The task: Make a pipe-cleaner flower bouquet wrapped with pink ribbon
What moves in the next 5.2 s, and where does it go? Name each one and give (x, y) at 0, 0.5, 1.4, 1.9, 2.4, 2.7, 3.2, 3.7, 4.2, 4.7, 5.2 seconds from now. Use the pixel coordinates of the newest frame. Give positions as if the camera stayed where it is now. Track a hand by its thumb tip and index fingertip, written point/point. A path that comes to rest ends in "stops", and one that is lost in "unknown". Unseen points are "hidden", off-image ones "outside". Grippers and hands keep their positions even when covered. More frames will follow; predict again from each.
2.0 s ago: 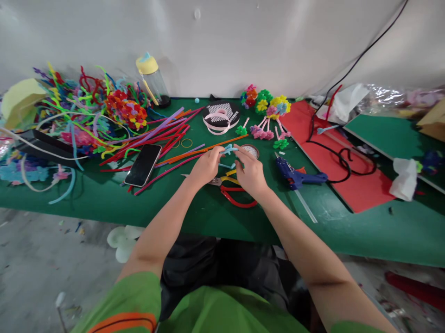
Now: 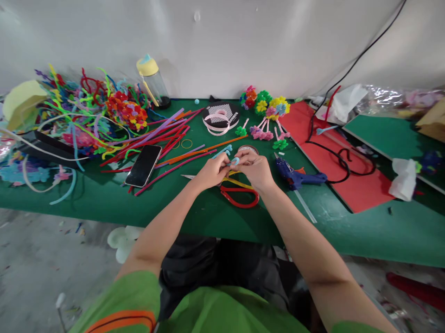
light blue pipe cleaner: (234, 162) (235, 159) (231, 169) (231, 157) (235, 159) (235, 158) (233, 161) (227, 155) (235, 159) (234, 160) (228, 156)
left hand: (229, 167)/(229, 167) (228, 162)/(229, 165) (233, 168)/(229, 172) (226, 160)/(225, 165) (228, 164)/(227, 169) (229, 161)/(228, 167) (232, 162)/(227, 169) (225, 156)/(222, 162) (227, 163)/(228, 168) (232, 160)/(227, 168) (224, 157)/(223, 163)
right hand: (228, 165)/(235, 165) (231, 162)/(232, 161) (230, 168)/(230, 169) (231, 157)/(234, 161) (229, 161)/(232, 162) (230, 161)/(233, 162) (230, 162)/(231, 164) (233, 156)/(235, 158) (230, 160)/(233, 162) (232, 162)/(232, 163) (231, 158)/(233, 160)

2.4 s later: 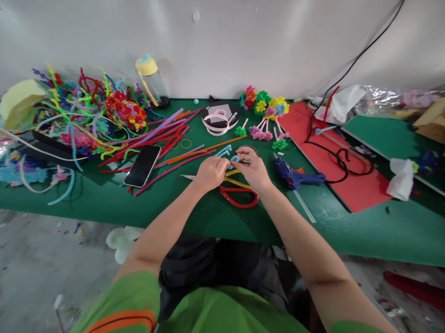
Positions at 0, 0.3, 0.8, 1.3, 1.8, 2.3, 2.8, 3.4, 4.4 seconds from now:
right hand: (229, 161)/(232, 162) (230, 161)/(232, 162) (229, 162)/(230, 164) (233, 156)/(235, 158) (230, 161)/(233, 162) (232, 162)/(232, 163) (231, 158)/(233, 160) (230, 160)/(233, 162) (236, 157)/(237, 151)

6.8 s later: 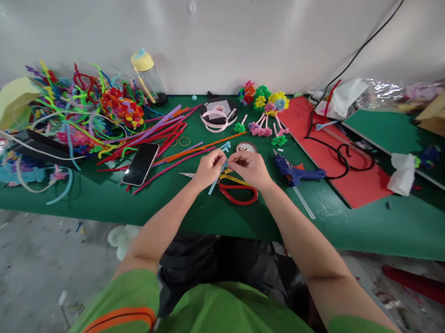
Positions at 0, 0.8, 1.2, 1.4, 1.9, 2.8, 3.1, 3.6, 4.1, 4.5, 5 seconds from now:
light blue pipe cleaner: (218, 177) (217, 174) (217, 175) (219, 173) (227, 160) (230, 160) (229, 159) (230, 159) (230, 159) (238, 158) (235, 161)
right hand: (227, 164)/(228, 164) (229, 160)/(228, 163) (229, 161)/(227, 165) (232, 158)/(231, 162) (234, 157)/(230, 163) (230, 159)/(231, 161) (228, 159)/(229, 162) (232, 154)/(233, 159) (229, 157)/(232, 163) (244, 146)/(252, 155) (240, 150)/(249, 149)

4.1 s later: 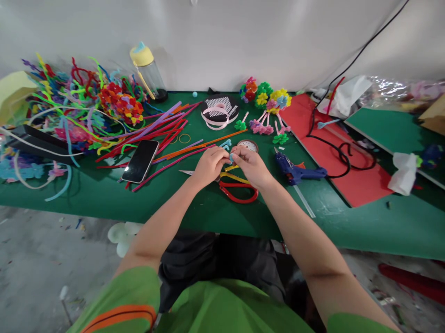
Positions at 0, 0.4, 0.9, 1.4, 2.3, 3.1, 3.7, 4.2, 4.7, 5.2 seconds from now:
light blue pipe cleaner: (231, 157) (239, 156) (236, 159) (235, 153) (235, 156) (224, 145) (217, 141) stops
light blue looped pipe cleaner: (225, 143) (225, 143) (226, 146) (232, 153) (234, 158) hidden hidden hidden hidden hidden
light blue looped pipe cleaner: (227, 147) (227, 147) (227, 147) (227, 147) (227, 147) (227, 147) (222, 155) (228, 146) (218, 147) (218, 147)
left hand: (229, 157)/(229, 162) (221, 157)/(225, 155) (219, 156)/(224, 157) (228, 158)/(230, 158) (225, 156)/(231, 155) (223, 151)/(224, 153) (218, 148)/(220, 151) (216, 148)/(216, 152) (211, 148)/(215, 152) (210, 149)/(216, 151)
right hand: (230, 155)/(233, 161) (245, 144)/(253, 153) (242, 148)/(251, 147) (239, 150)/(238, 148) (236, 152)/(239, 148) (231, 163)/(228, 163) (228, 162)/(221, 147) (228, 160)/(229, 148) (223, 158)/(225, 146) (222, 157)/(223, 147)

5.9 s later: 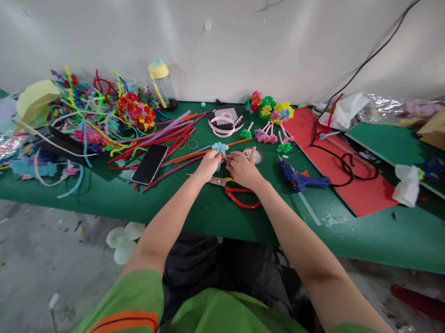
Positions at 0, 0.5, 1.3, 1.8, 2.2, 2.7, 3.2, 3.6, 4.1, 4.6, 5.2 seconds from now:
light blue pipe cleaner: (220, 147) (219, 145) (223, 146) (233, 153) (233, 154) (236, 158) (240, 168) (241, 175) (242, 165) stops
light blue looped pipe cleaner: (220, 163) (221, 160) (232, 159) hidden hidden hidden hidden hidden hidden hidden hidden
left hand: (221, 153)/(224, 157) (220, 151)/(224, 155) (225, 151)/(227, 159) (233, 161)/(236, 166) (233, 158)/(232, 167) (236, 163)/(235, 170) (235, 173)/(236, 180) (242, 183)/(227, 190) (238, 171)/(236, 173) (235, 163)/(235, 169) (241, 163)/(235, 171)
right hand: (228, 165)/(223, 161) (230, 163)/(222, 162) (241, 155)/(236, 154) (238, 158)/(235, 160) (242, 154)/(240, 150) (240, 156)/(238, 154) (237, 171)/(238, 170) (243, 176)/(237, 178) (240, 165)/(238, 168) (244, 157)/(235, 157) (247, 152)/(242, 149)

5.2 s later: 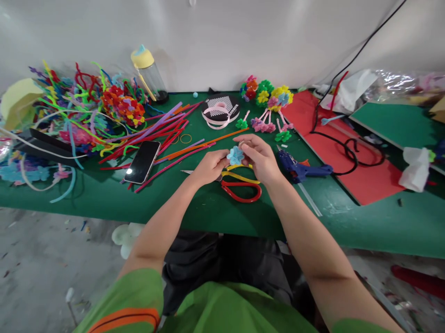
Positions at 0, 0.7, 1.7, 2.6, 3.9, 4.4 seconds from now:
light blue pipe cleaner: (235, 155) (237, 170) (234, 161) (231, 154) stops
left hand: (235, 156)/(229, 166) (231, 169)/(228, 176) (232, 162)/(225, 171) (230, 157)/(228, 165) (230, 158)/(231, 164) (225, 160)/(230, 164)
right hand: (239, 145)/(235, 142) (233, 163)/(233, 167) (239, 145)/(235, 153) (229, 158)/(230, 151) (231, 154)/(232, 149) (231, 152)/(229, 151)

